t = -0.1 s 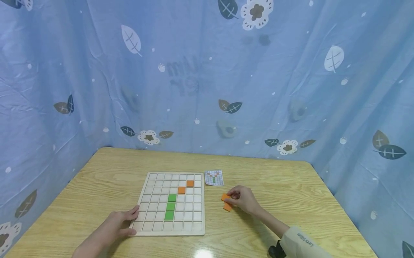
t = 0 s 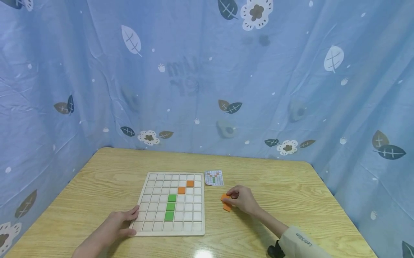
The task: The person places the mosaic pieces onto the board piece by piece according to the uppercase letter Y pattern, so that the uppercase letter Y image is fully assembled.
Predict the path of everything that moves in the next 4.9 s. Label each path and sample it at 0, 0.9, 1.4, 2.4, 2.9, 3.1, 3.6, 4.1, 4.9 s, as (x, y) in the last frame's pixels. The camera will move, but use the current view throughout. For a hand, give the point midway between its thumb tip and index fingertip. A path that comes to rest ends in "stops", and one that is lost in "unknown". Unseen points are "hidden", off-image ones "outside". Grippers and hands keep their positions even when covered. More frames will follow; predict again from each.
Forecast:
orange square mosaic tile: (225, 198) (218, 188) (197, 183) (168, 188) (164, 192) stops
right hand: (226, 200) (216, 190) (195, 185) (165, 191) (162, 193) (162, 193) (162, 193) (180, 183) (224, 211)

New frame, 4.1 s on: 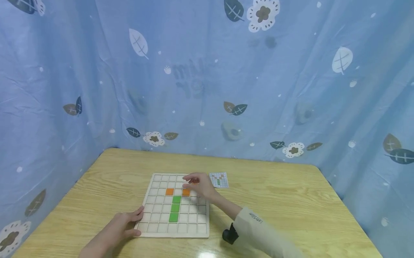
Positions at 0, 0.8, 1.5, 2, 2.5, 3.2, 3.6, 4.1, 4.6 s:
orange square mosaic tile: (231, 210) (231, 212) (230, 206) (217, 191) (200, 184) (183, 179) (176, 178) (168, 181) (163, 185)
right hand: (184, 184) (229, 214) (228, 208) (216, 194) (198, 186) (181, 182) (174, 179) (166, 183) (161, 186)

